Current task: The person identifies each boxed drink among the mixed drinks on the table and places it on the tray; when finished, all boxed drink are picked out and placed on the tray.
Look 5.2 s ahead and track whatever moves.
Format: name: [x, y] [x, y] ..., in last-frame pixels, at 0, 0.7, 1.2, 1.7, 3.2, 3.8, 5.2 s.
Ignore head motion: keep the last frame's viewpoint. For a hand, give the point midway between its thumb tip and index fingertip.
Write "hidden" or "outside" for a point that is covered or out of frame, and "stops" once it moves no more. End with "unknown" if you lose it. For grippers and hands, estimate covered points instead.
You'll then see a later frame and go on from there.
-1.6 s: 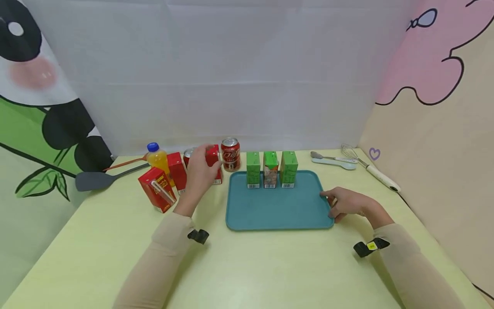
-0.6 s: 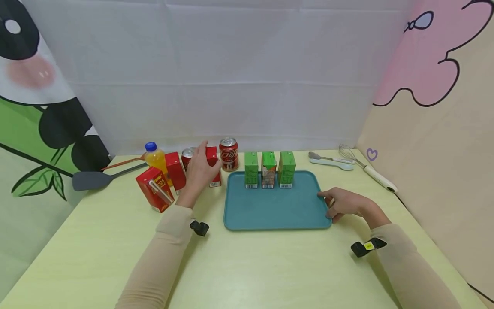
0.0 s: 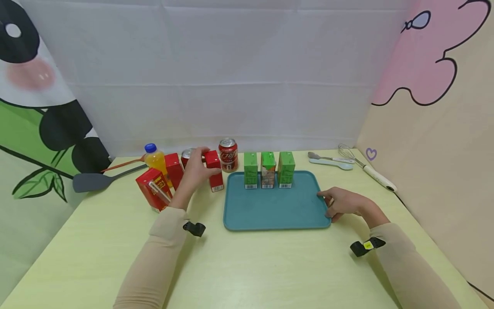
red drink carton: [214, 171] [214, 171] [215, 171] [214, 171] [231, 178] [242, 184] [282, 186]
left hand: [208, 158] [207, 174] [207, 175] [207, 176] [224, 182] [235, 188] [273, 190]

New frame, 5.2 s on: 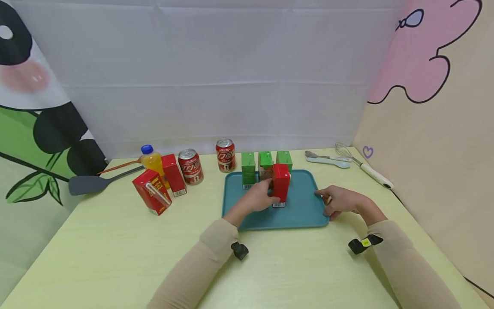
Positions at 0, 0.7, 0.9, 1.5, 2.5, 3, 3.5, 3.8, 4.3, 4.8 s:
left hand: [271, 189] [275, 193] [276, 193] [278, 194] [245, 195] [204, 174] unknown

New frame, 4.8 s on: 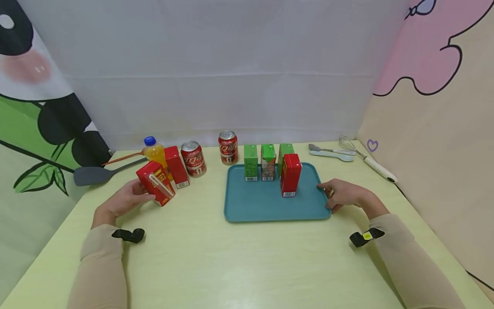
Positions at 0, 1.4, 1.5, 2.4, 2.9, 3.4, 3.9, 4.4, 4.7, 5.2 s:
red drink carton: [156, 183] [160, 186] [160, 186] [180, 175] [205, 166] [241, 171] [262, 177] [272, 177] [275, 178] [276, 181]
left hand: [151, 185] [155, 189] [156, 189] [176, 178] [201, 172] [236, 174] [255, 177] [266, 177] [268, 179] [268, 182]

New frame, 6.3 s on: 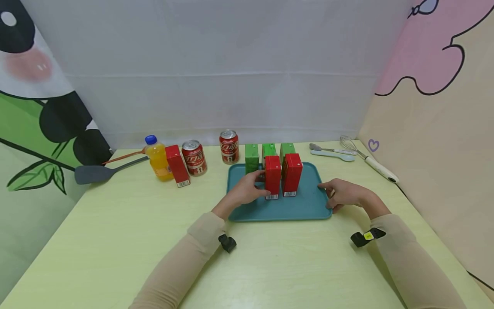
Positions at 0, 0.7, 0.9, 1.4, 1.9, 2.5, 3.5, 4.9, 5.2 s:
red drink carton: [178, 166] [178, 166] [178, 166] [178, 166] [178, 166] [178, 166] [168, 166] [170, 172] [171, 172]
left hand: [262, 181] [261, 179] [261, 179] [255, 179] [225, 156] [184, 145] [167, 150] [173, 172] [175, 177]

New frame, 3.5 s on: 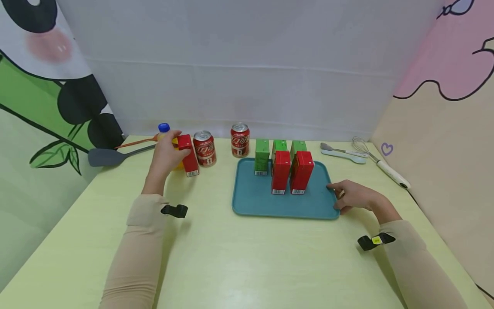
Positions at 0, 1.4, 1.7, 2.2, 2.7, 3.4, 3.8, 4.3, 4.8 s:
red drink carton: [188, 155] [189, 160] [189, 161] [192, 164] [205, 161] [234, 167] [249, 174] [256, 174] [261, 174]
left hand: [179, 140] [184, 162] [185, 167] [187, 169] [199, 167] [228, 171] [243, 177] [248, 176] [253, 175]

